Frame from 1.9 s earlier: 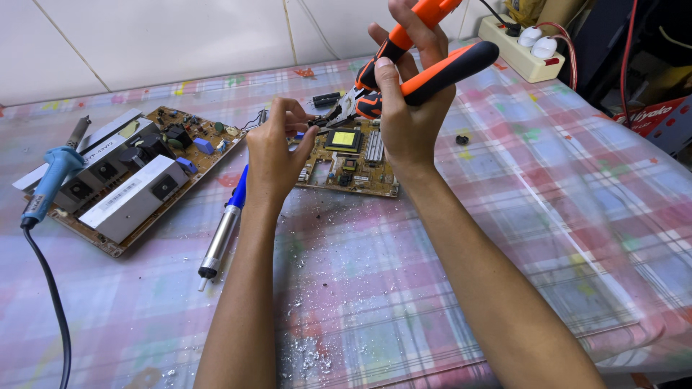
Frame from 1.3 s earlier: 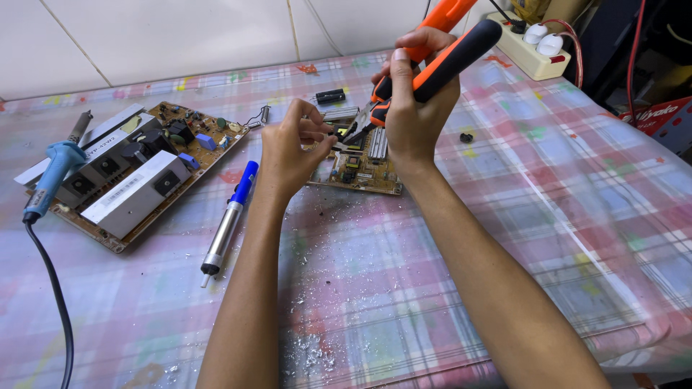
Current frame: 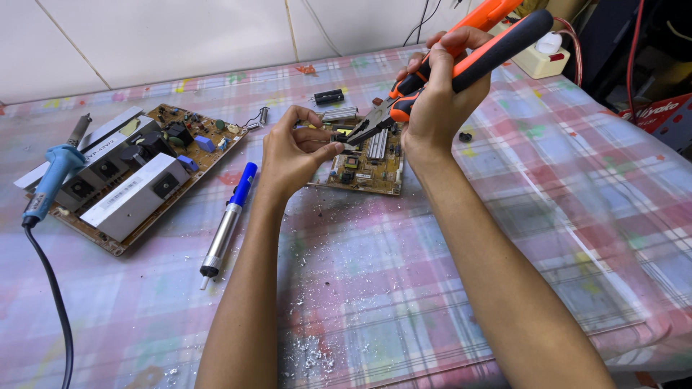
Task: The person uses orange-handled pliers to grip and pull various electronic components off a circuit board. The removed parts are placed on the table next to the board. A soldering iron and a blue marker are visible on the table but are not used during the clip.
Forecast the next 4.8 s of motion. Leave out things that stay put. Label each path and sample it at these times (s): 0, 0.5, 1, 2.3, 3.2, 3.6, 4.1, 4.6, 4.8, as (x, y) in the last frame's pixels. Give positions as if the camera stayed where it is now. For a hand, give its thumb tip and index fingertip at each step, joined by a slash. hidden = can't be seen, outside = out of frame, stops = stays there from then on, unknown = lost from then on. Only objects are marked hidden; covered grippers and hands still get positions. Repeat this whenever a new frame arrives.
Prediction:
orange and black pliers: (416, 95) (369, 65) (303, 58) (275, 92) (382, 95) (403, 109) (417, 113) (362, 112) (355, 109)
small white and black transformer: (339, 138) (324, 141) hidden hidden (319, 134) (301, 132) (287, 118) (297, 108) (307, 112)
left hand: (341, 148)/(319, 129) (338, 53)/(303, 15) (365, 36)/(303, 15) (283, 59)/(271, 62) (312, 147)/(317, 133) (287, 142)/(294, 132) (275, 130)/(279, 118) (284, 118)/(289, 109) (295, 119)/(299, 105)
right hand: (436, 50)/(445, 47) (379, 21)/outside (305, 85)/(303, 65) (291, 93)/(286, 55) (382, 62)/(394, 9) (419, 72)/(423, 69) (431, 84)/(440, 82) (327, 101)/(336, 98) (328, 109)/(324, 94)

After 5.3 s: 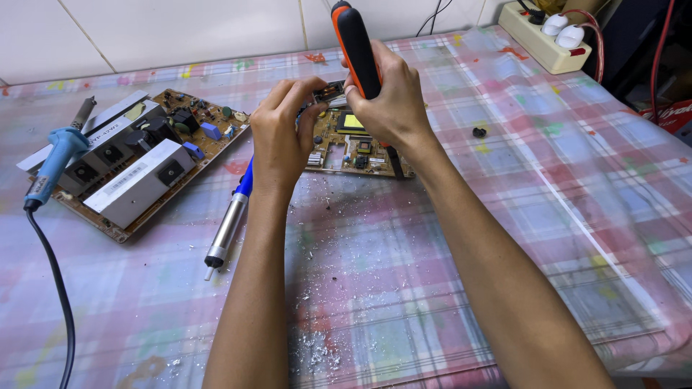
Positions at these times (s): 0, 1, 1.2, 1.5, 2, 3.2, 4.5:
orange and black pliers: (368, 84) (385, 86) (380, 89) (379, 92) (382, 92) (390, 158) (358, 174)
small circuit board with yellow transformer: (350, 140) (350, 140) (350, 140) (350, 140) (350, 140) (350, 140) (335, 195)
small white and black transformer: (329, 93) (281, 106) (262, 125) (234, 153) (187, 201) hidden hidden
left hand: (318, 99)/(325, 88) (276, 119)/(276, 111) (216, 151)/(228, 147) (183, 198)/(191, 186) (183, 207)/(177, 199) (242, 212)/(226, 203) (258, 198)/(241, 187)
right hand: (353, 84)/(345, 67) (371, 67)/(368, 41) (367, 59)/(371, 30) (367, 62)/(370, 34) (367, 63)/(369, 38) (361, 142)/(362, 138) (332, 165)/(335, 151)

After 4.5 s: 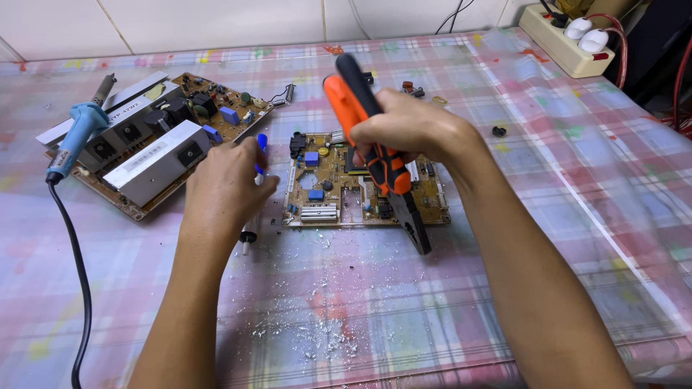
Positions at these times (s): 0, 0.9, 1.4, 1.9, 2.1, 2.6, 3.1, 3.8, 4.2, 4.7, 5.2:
orange and black pliers: (384, 162) (487, 82) (491, 80) (485, 89) (469, 97) (455, 102) stops
small circuit board with yellow transformer: (363, 180) (369, 177) (369, 177) (369, 181) (369, 181) (372, 170) (342, 138) (368, 147) (367, 167) (362, 184) (358, 185)
left hand: (277, 183)/(261, 172) (310, 235)/(310, 205) (302, 232)/(304, 205) (302, 231)/(308, 206) (305, 235)/(311, 205) (306, 217)/(301, 180) (280, 154)/(256, 118) (186, 90)/(153, 90) (58, 107)/(1, 104) (55, 144)/outside (41, 123)/outside
right hand: (359, 151)/(360, 138) (502, 66)/(528, 68) (518, 71)/(523, 79) (484, 95)/(520, 93) (463, 119)/(498, 104) (411, 98)/(421, 85) (402, 134)/(407, 127) (408, 70)/(403, 70) (389, 112)/(387, 107) (358, 132)/(357, 123) (269, 175)/(248, 180)

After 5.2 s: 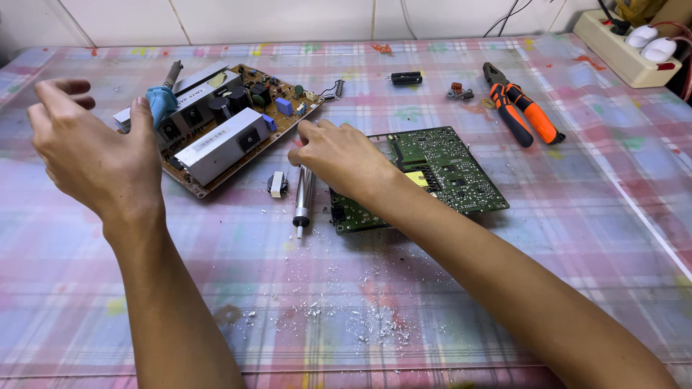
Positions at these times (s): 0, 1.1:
blue and silver desoldering pump: (305, 186) (229, 92)
left hand: (137, 102)/(86, 94) (234, 143)/(240, 167)
right hand: (325, 164)/(306, 168) (259, 83)/(245, 43)

